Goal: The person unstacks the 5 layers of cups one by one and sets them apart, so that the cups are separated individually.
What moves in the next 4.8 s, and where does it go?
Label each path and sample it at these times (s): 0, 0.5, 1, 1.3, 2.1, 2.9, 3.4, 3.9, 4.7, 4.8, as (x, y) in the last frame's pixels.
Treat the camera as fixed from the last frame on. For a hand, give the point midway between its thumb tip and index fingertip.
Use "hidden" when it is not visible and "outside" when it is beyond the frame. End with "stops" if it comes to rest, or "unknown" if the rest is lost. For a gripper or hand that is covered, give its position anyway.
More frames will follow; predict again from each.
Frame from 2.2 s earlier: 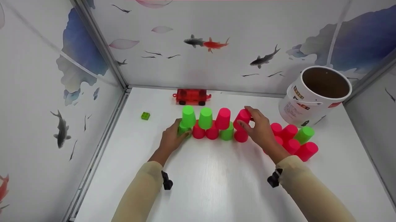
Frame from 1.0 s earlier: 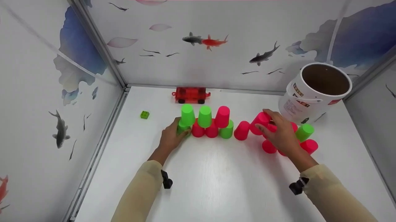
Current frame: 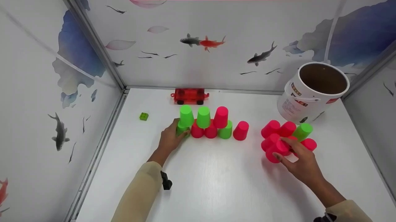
pink plastic cup: (277, 151) (273, 160) stops
pink plastic cup: (221, 117) (221, 117) (221, 117) (221, 117) (221, 117) (225, 116) (249, 117) (267, 123) (294, 141) (297, 143)
right hand: (279, 149) (276, 157) (277, 154) (273, 141) (232, 117) (228, 115) (251, 115) (271, 121) (297, 138) (298, 140)

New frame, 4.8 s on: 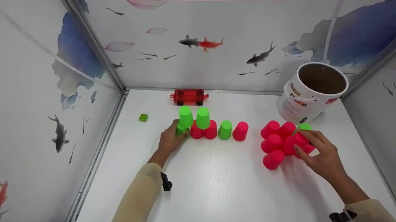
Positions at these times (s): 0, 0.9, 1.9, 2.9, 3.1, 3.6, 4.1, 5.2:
pink plastic cup: (296, 144) (292, 162) (287, 162) stops
green plastic cup: (203, 118) (203, 118) (203, 118) (203, 118) (203, 118) (203, 118) (204, 118) (216, 117)
right hand: (297, 141) (293, 161) (284, 138) (230, 118) (221, 117) (209, 116) (206, 114) (214, 113)

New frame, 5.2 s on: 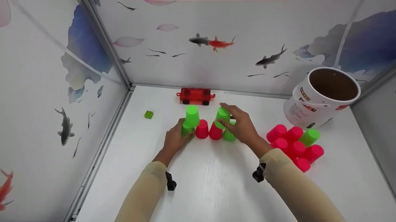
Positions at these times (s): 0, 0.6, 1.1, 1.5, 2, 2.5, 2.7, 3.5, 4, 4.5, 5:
green plastic cup: (222, 118) (242, 121) (266, 127) (283, 135) (302, 144) (320, 157) (325, 162) (322, 173) (320, 173) (317, 174) (317, 174)
right hand: (221, 113) (242, 117) (265, 123) (282, 130) (301, 140) (318, 148) (322, 153) (319, 168) (317, 169) (320, 161) (298, 141)

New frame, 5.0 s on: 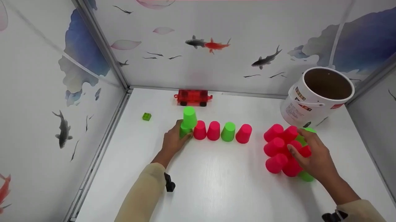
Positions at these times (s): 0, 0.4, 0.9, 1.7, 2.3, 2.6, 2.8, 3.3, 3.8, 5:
green plastic cup: (190, 117) (190, 117) (190, 117) (190, 117) (190, 115) (200, 114) (208, 113) (224, 115) (241, 123) (275, 152)
right hand: (294, 140) (258, 126) (221, 119) (194, 114) (191, 113) (200, 112) (207, 111) (224, 113) (242, 119) (275, 149)

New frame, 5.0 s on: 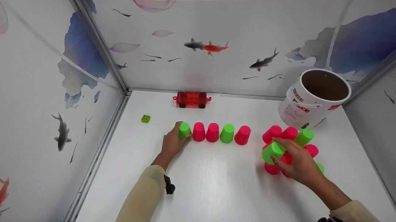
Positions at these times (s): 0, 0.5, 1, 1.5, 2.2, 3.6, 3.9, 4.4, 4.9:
green plastic cup: (273, 153) (275, 166) (276, 176) (277, 182) (278, 182) (271, 183) stops
pink plastic cup: (243, 135) (243, 135) (243, 135) (243, 135) (243, 135) (243, 135) (241, 135) (250, 131) (252, 132)
right hand: (274, 150) (275, 165) (278, 175) (278, 182) (277, 181) (247, 131) (243, 134) (254, 129) (257, 130)

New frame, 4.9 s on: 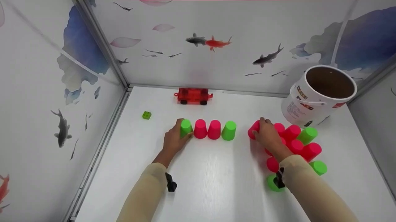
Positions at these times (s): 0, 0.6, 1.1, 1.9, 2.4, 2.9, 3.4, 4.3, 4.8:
green plastic cup: (229, 131) (229, 131) (228, 131) (235, 136) (252, 143) (253, 144) stops
right hand: (259, 127) (248, 120) (229, 127) (237, 133) (252, 140) (255, 141) (255, 141) (236, 133) (219, 127)

